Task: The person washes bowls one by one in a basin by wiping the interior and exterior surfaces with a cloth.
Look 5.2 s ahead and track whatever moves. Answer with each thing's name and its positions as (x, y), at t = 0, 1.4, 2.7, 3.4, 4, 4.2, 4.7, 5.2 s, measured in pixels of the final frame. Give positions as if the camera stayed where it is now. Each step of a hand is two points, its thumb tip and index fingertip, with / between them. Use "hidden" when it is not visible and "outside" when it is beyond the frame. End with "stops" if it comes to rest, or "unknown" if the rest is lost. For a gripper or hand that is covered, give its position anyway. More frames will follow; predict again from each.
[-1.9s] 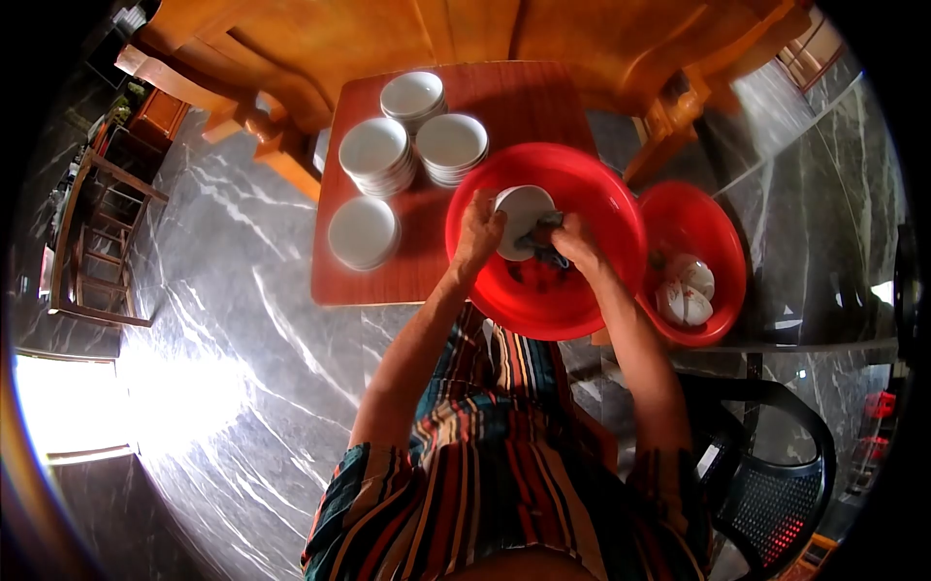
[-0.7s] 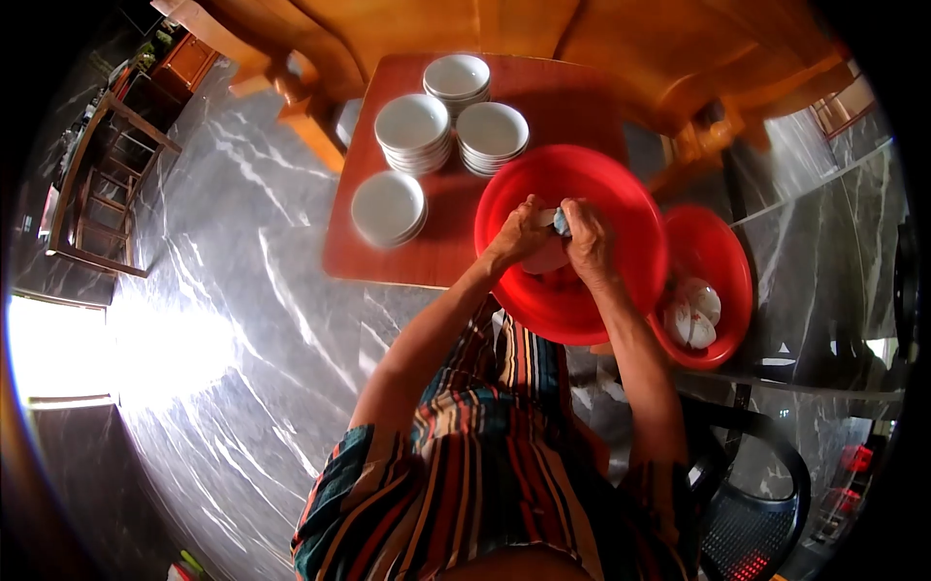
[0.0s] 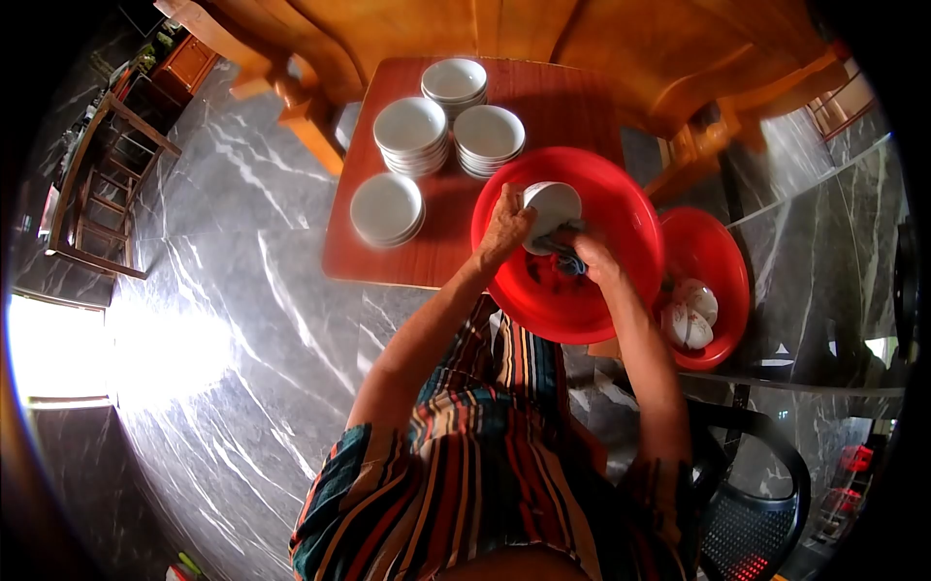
white bowl with red flower pattern: (550, 215) (557, 224) (541, 185) (571, 238) (577, 228) (577, 223) (566, 230) (576, 234)
blue-grey dishcloth: (564, 250) (583, 217) (606, 209) (618, 225) (619, 231) (618, 231) (596, 220) (605, 220)
left hand: (528, 211)/(524, 195) (527, 224)/(526, 212) (526, 194)/(522, 175) (553, 244)/(557, 243) (557, 199)/(574, 218) (545, 175)/(574, 207) (572, 217)/(576, 214) (585, 232)/(577, 232)
right hand: (560, 235)/(558, 233) (577, 218)/(584, 207) (588, 212)/(592, 200) (620, 210)/(601, 199) (618, 199)/(610, 210) (617, 199)/(599, 198) (617, 192)/(598, 194) (606, 198)/(607, 178)

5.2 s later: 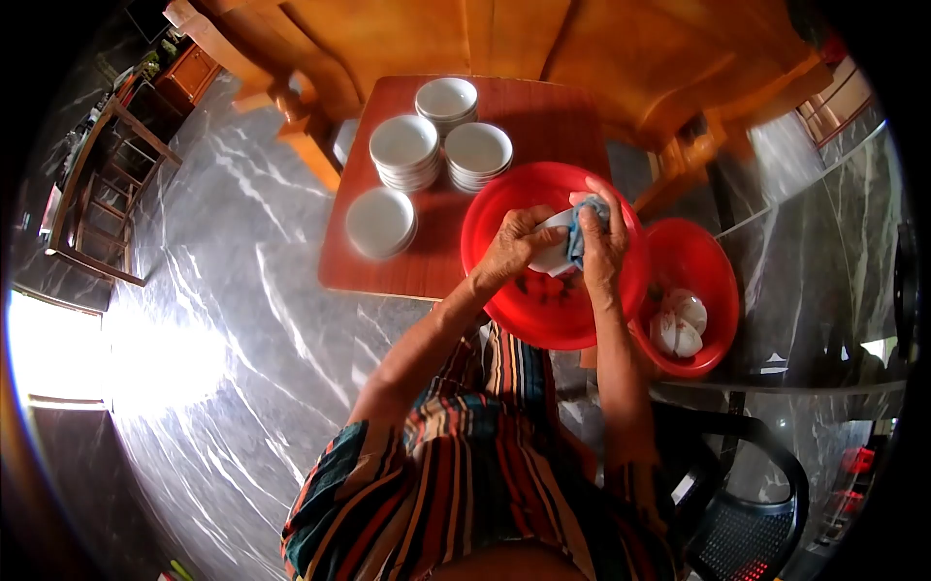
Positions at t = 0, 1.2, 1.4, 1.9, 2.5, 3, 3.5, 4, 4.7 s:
white bowl with red flower pattern: (557, 243) (593, 220) (576, 235) (570, 238) (577, 239) (597, 217) (582, 245) (593, 229) (587, 247)
blue-grey dishcloth: (585, 229) (603, 238) (606, 239) (588, 228) (610, 225) hidden hidden hidden hidden
left hand: (566, 241)/(559, 241) (613, 250)/(596, 238) (574, 203)/(577, 213) (576, 235)/(571, 234) (567, 226)/(569, 237) (595, 225)/(585, 225) (583, 192)/(589, 212) (596, 219)/(586, 217) (579, 196)/(590, 211)
right hand: (585, 208)/(587, 190) (605, 231)/(588, 222) (595, 217)/(580, 208) (604, 215)/(597, 206) (613, 211)/(589, 201) (608, 230)/(587, 222) (591, 219)/(570, 212) (600, 228)/(576, 215) (589, 226)/(568, 218)

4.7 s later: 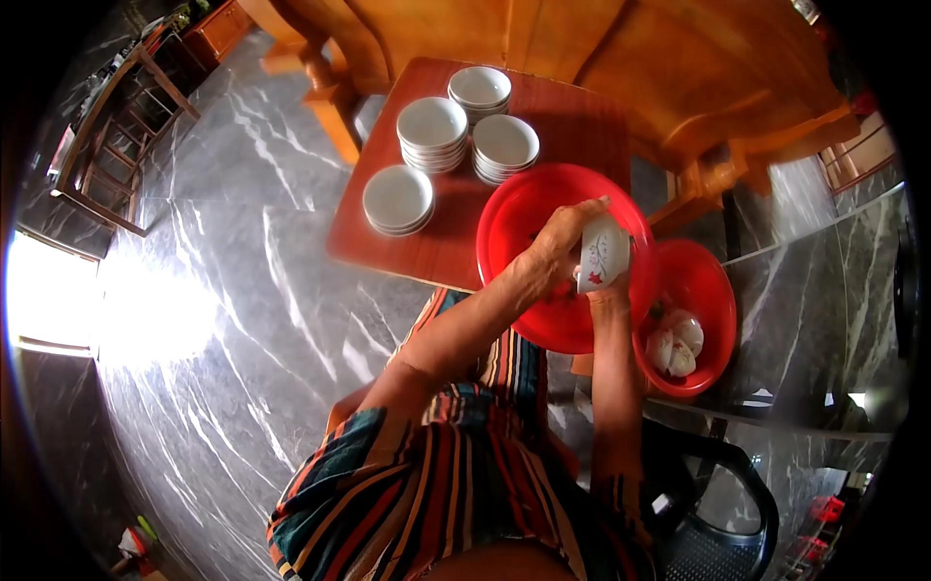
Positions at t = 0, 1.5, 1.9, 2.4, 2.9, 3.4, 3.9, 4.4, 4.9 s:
white bowl with red flower pattern: (602, 253) (606, 230) (537, 120) (510, 133) stops
blue-grey dishcloth: hidden hidden (581, 253) (578, 252) (558, 252) (587, 275) (588, 271) (590, 275) (583, 267)
left hand: (608, 201)/(615, 218) (617, 225)/(607, 223) (559, 154)/(556, 149) (525, 159)/(528, 152) (561, 193)/(557, 181) (571, 254)/(571, 247) (573, 256)/(574, 252) (579, 258)/(578, 257) (571, 258)/(570, 257)
right hand: (607, 233)/(587, 223) (591, 235)/(584, 224) (595, 227)/(577, 224) (586, 228)/(579, 227) (560, 242)/(571, 229) (642, 262)/(658, 253) (703, 336)/(717, 344) (670, 337)/(694, 335) (667, 338)/(670, 343)

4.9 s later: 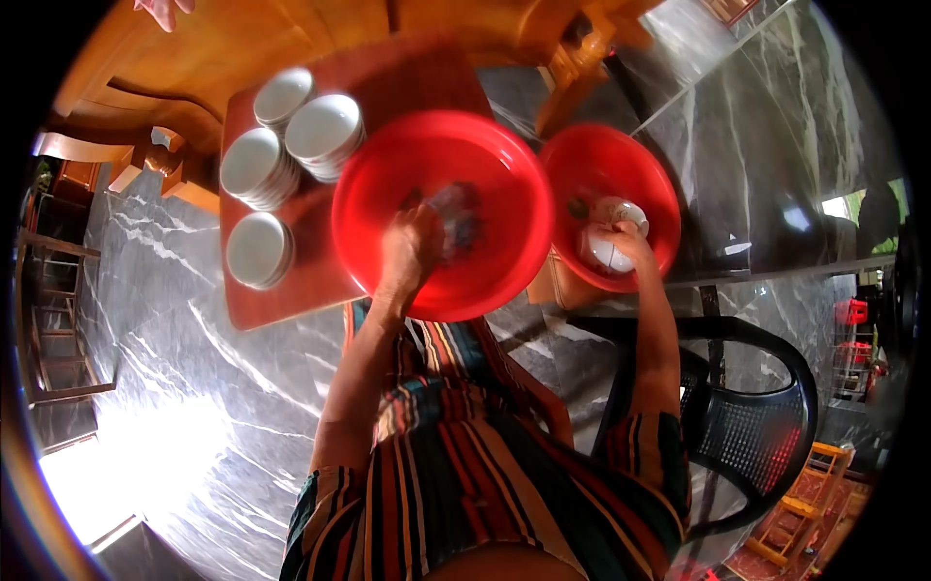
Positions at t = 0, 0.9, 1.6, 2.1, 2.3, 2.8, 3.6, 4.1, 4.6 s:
blue-grey dishcloth: (451, 222) (445, 216) (449, 229) (458, 237) (464, 234) (459, 236) (456, 239) (458, 240) (456, 247)
nested pair of white flowered bowls: (611, 248) (456, 156) (423, 176) stops
white ceramic bowl: (626, 216) (626, 216) (626, 216) (618, 218) (616, 218) (614, 218) (639, 217) (617, 170) (479, 187)
left hand: (434, 220)/(433, 219) (439, 239)/(433, 232) (460, 247)/(471, 244) (449, 250)/(472, 245) (445, 240)/(463, 233) (468, 256)/(461, 217) (458, 244)/(442, 226) (450, 239)/(442, 227) (459, 249)/(439, 231)
right hand: (600, 237)/(607, 240) (474, 127)/(476, 127) (586, 175)/(597, 175) (609, 221)/(650, 202) (598, 217)/(606, 209) (611, 210)/(618, 214) (633, 214)/(646, 203) (643, 183)/(650, 153) (517, 170)/(506, 141)

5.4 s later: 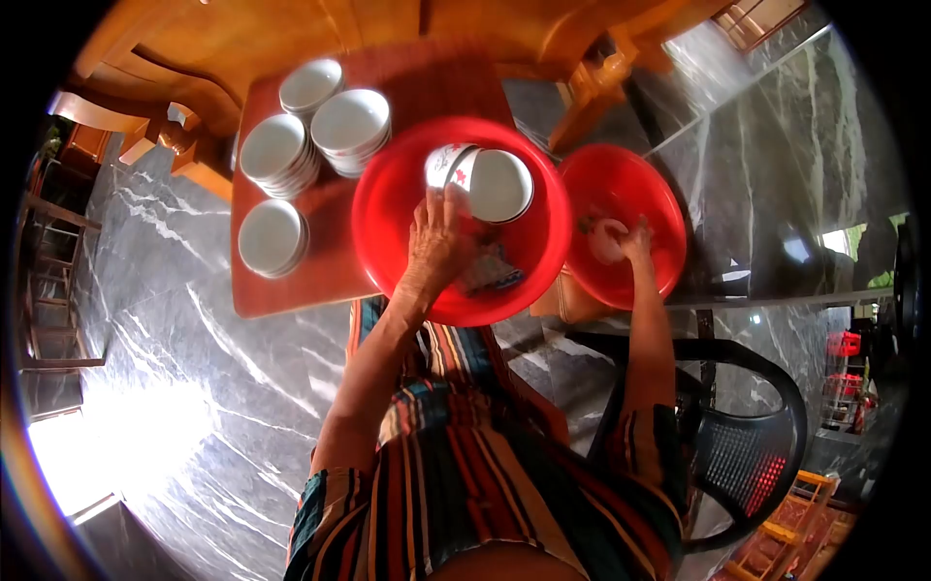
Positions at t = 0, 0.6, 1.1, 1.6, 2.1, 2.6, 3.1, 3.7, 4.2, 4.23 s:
blue-grey dishcloth: (490, 270) (490, 270) (490, 270) (458, 260) (461, 263) (424, 267) (434, 258) (471, 190) (421, 197) (421, 196)
white bowl with red flower pattern: (610, 241) (610, 235) (565, 172) (394, 205) (410, 231) (434, 232) (435, 230) (423, 227) (436, 244) (437, 243)
left hand: (485, 246)/(449, 184) (449, 217)/(441, 200) (459, 215)/(467, 221) (380, 225)/(380, 184) (417, 231)/(381, 211) (418, 203)/(403, 210) (432, 215)/(404, 215) (408, 211)/(398, 200) (415, 224)/(411, 208) (414, 224)/(411, 206)
right hand: (608, 225)/(634, 218) (600, 230)/(619, 222) (587, 194)/(582, 166) (449, 243)/(453, 207) (455, 263)/(450, 249) (427, 276)/(417, 253) (442, 267)/(428, 251) (483, 218)/(479, 180) (445, 198)/(426, 176) (442, 197)/(426, 175)

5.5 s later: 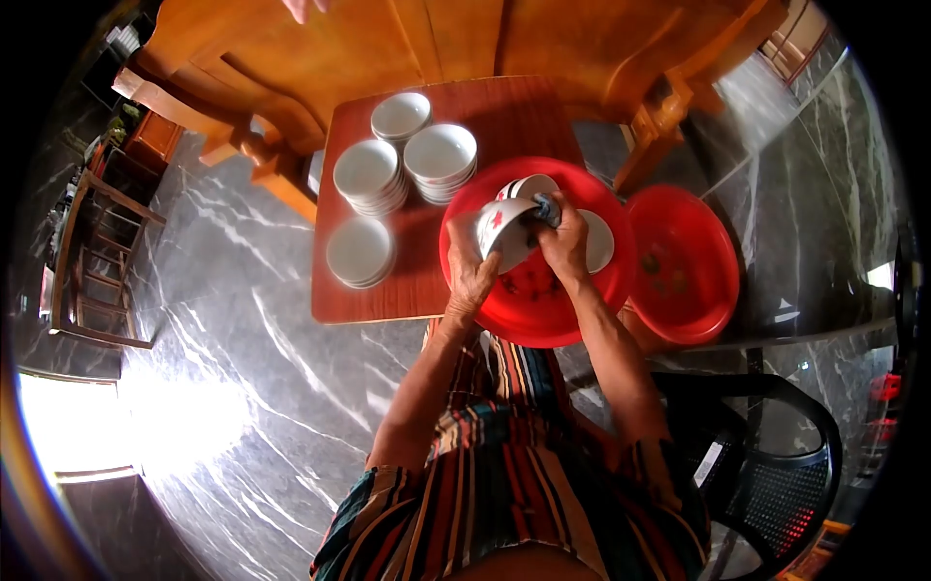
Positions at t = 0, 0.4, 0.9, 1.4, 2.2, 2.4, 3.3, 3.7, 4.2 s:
blue-grey dishcloth: (545, 212) (510, 236) (532, 215) (524, 229) (541, 214) (507, 237) (526, 239) (535, 225) (518, 230)
white bowl with red flower pattern: (508, 234) (511, 262) (505, 247) (498, 235) (509, 240) (509, 262) (496, 236) (502, 230) (505, 252)
left hand: (494, 245)/(470, 214) (501, 254)/(496, 220) (500, 247)/(485, 214) (487, 246)/(457, 211) (498, 253)/(483, 214) (502, 251)/(496, 219) (487, 247)/(461, 214) (491, 245)/(465, 210) (505, 250)/(490, 218)

